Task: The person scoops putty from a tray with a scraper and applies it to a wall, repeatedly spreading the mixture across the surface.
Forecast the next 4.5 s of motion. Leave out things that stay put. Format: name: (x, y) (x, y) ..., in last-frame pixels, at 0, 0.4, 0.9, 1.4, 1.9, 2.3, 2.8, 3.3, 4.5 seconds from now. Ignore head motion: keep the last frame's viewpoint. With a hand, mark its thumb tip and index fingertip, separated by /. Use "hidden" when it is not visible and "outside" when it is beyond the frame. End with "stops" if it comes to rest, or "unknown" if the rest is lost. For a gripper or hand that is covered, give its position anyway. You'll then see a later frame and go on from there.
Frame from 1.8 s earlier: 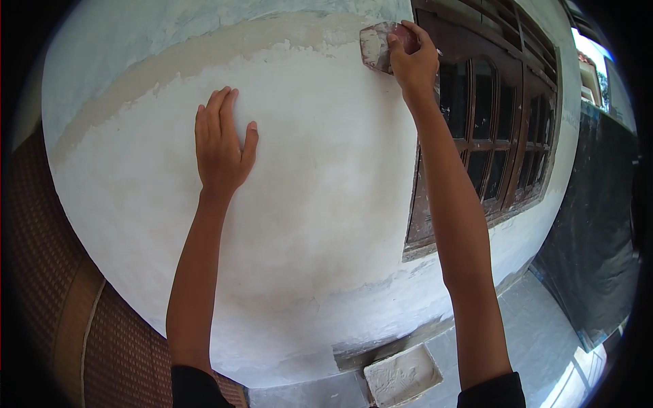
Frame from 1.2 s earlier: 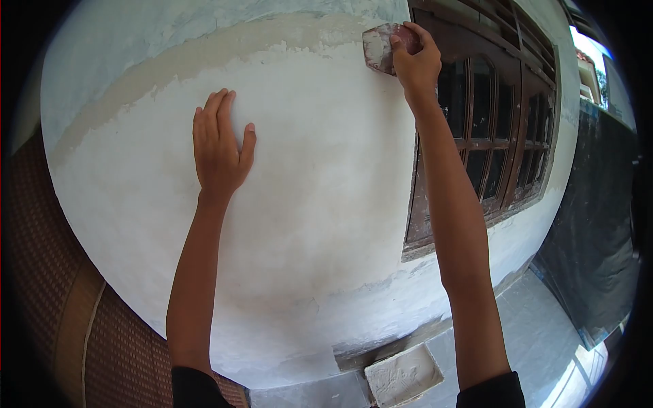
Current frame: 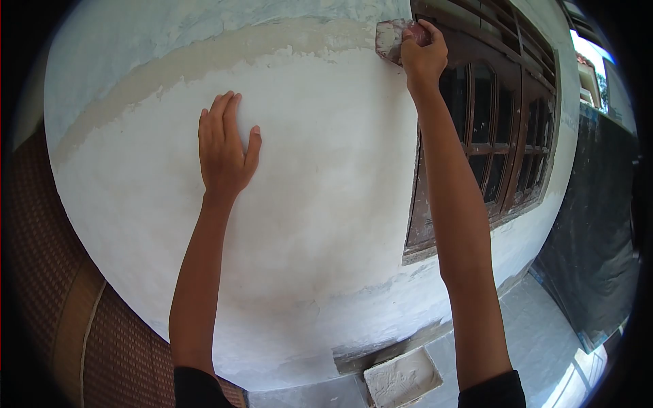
reddish putty scraper: (400, 41) (390, 35) (403, 41) (353, 27) (402, 40) (379, 39) (381, 42) (448, 123) (422, 377)
right hand: (400, 28)/(412, 22) (399, 26)/(412, 19) (403, 28)/(417, 22) (359, 16)/(373, 4) (402, 30)/(417, 23) (385, 30)/(399, 20) (391, 35)/(405, 24) (460, 117)/(461, 114) (426, 375)/(429, 373)

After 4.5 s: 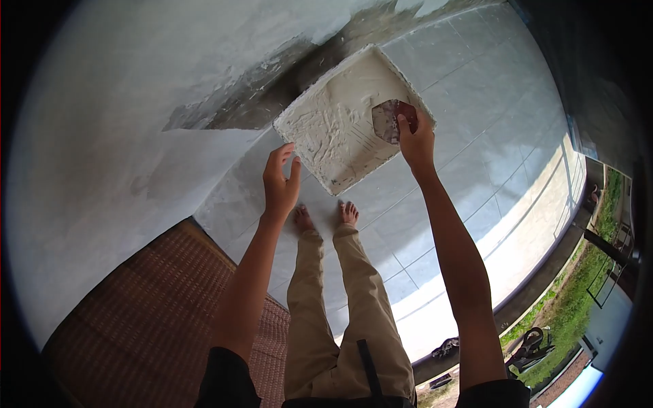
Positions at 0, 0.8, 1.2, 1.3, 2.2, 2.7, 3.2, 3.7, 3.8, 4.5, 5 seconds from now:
reddish putty scraper: (394, 120) (361, 111) (360, 123) (362, 127) (366, 142) (371, 145) (365, 141) (365, 126) (364, 124) hidden hidden
left hand: (296, 158)/(293, 144) (309, 168)/(292, 148) (315, 172)/(294, 154) (316, 171)/(294, 154) (316, 171)/(294, 155) (316, 172)/(294, 155) (316, 173)/(295, 157) (289, 158)/(281, 142) (282, 155)/(275, 139) unknown
right hand: (401, 115)/(405, 108) (367, 107)/(360, 105) (365, 117)/(359, 115) (366, 120)/(360, 118) (371, 138)/(359, 136) (368, 141)/(359, 141) (362, 138)/(357, 135) (364, 118)/(352, 111) (367, 115)/(355, 106) unknown

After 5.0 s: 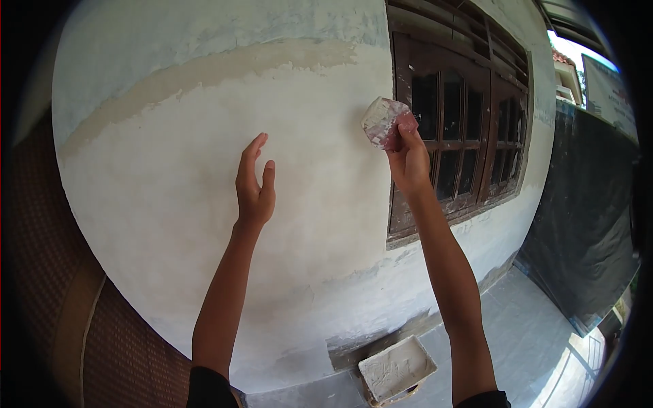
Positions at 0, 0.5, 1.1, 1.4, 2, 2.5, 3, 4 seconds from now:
reddish putty scraper: (389, 123) (383, 60) (362, 68) (357, 70) (364, 87) (371, 49) (376, 52) (411, 59)
left hand: (268, 161)/(264, 135) (285, 123)/(278, 92) unknown
right hand: (403, 125)/(399, 113) (390, 68)/(385, 54) (362, 83)/(355, 66) (361, 86)/(351, 72) (373, 99)/(361, 89) (377, 45)/(379, 42) (382, 48)/(392, 45) (412, 53)/(416, 53)

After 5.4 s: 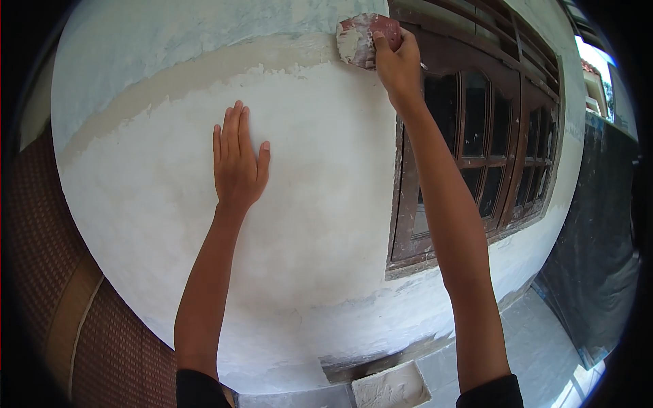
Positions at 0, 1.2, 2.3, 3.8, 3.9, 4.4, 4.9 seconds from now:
reddish putty scraper: (367, 41) (380, 55) (388, 53) (366, 59) (366, 64) (362, 66) (361, 55)
right hand: (382, 36)/(396, 33) (388, 48)/(402, 45) (392, 50)/(405, 47) (379, 52)/(395, 48) (377, 55)/(393, 49) (378, 58)/(393, 53) (373, 51)/(386, 44)

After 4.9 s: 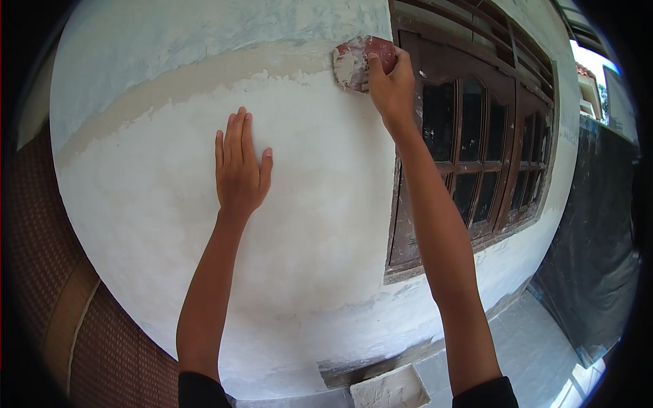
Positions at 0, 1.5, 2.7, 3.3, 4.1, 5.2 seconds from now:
reddish putty scraper: (363, 63) (357, 61) (406, 58) (381, 61) (361, 57) (406, 72)
right hand: (376, 59)/(388, 53) (373, 53)/(388, 47) (408, 51)/(416, 48) (396, 54)/(407, 49) (378, 51)/(390, 45) (414, 66)/(423, 64)

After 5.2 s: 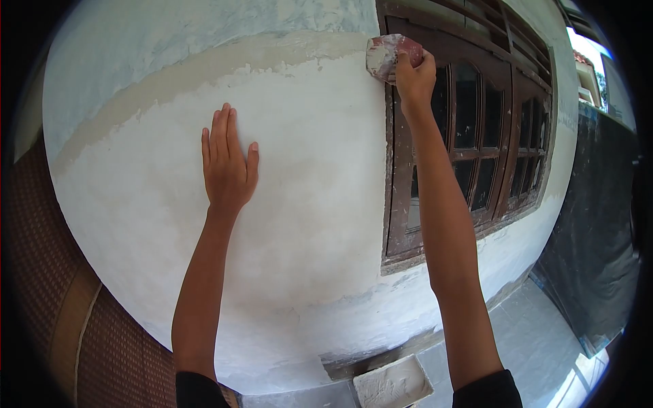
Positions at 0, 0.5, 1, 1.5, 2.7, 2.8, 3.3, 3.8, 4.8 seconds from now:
reddish putty scraper: (394, 58) (406, 63) (446, 182) (436, 326) (397, 378) (395, 378) (394, 383) (390, 397) (387, 403)
right hand: (402, 52)/(412, 49) (408, 56)/(418, 55) (457, 180)/(456, 172) (442, 325)/(442, 320) (401, 378)/(400, 376) (400, 378)/(398, 376) (401, 383)/(397, 381) (397, 396)/(390, 394) (389, 401)/(383, 400)

